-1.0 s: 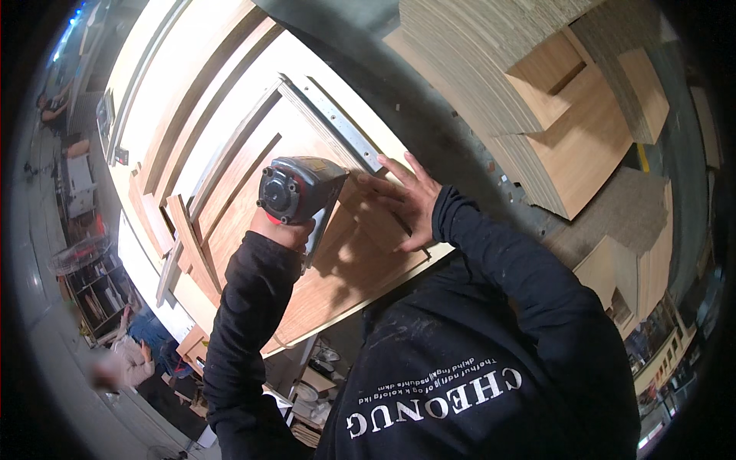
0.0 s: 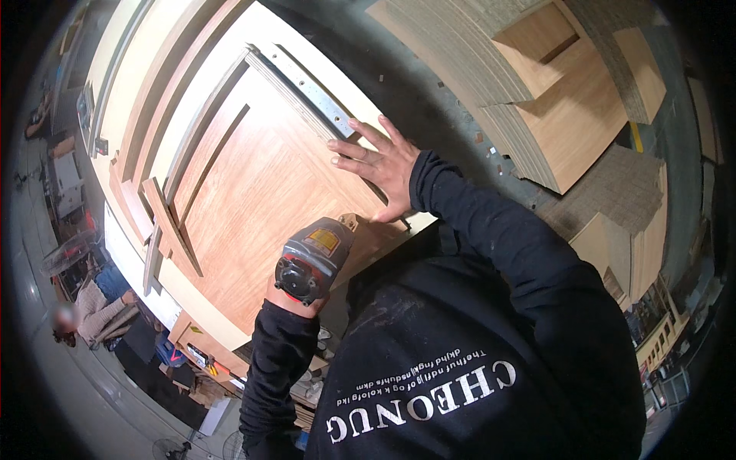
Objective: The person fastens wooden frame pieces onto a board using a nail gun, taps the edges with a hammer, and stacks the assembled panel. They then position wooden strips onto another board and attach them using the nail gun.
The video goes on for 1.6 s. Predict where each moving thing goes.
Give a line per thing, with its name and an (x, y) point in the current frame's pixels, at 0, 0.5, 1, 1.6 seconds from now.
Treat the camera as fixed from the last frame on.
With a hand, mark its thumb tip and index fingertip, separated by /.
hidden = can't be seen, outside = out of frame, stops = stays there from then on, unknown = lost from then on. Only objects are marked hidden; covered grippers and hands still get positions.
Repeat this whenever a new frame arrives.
gray and red pneumatic nail gun: (315, 255) (316, 259) (324, 263) (336, 240)
left hand: (322, 285)/(318, 256) (322, 283)/(321, 262) (327, 284)/(322, 270) (339, 266)/(337, 250)
right hand: (381, 215)/(340, 159) (380, 217)/(341, 161) (378, 217)/(339, 161) (382, 194)/(340, 156)

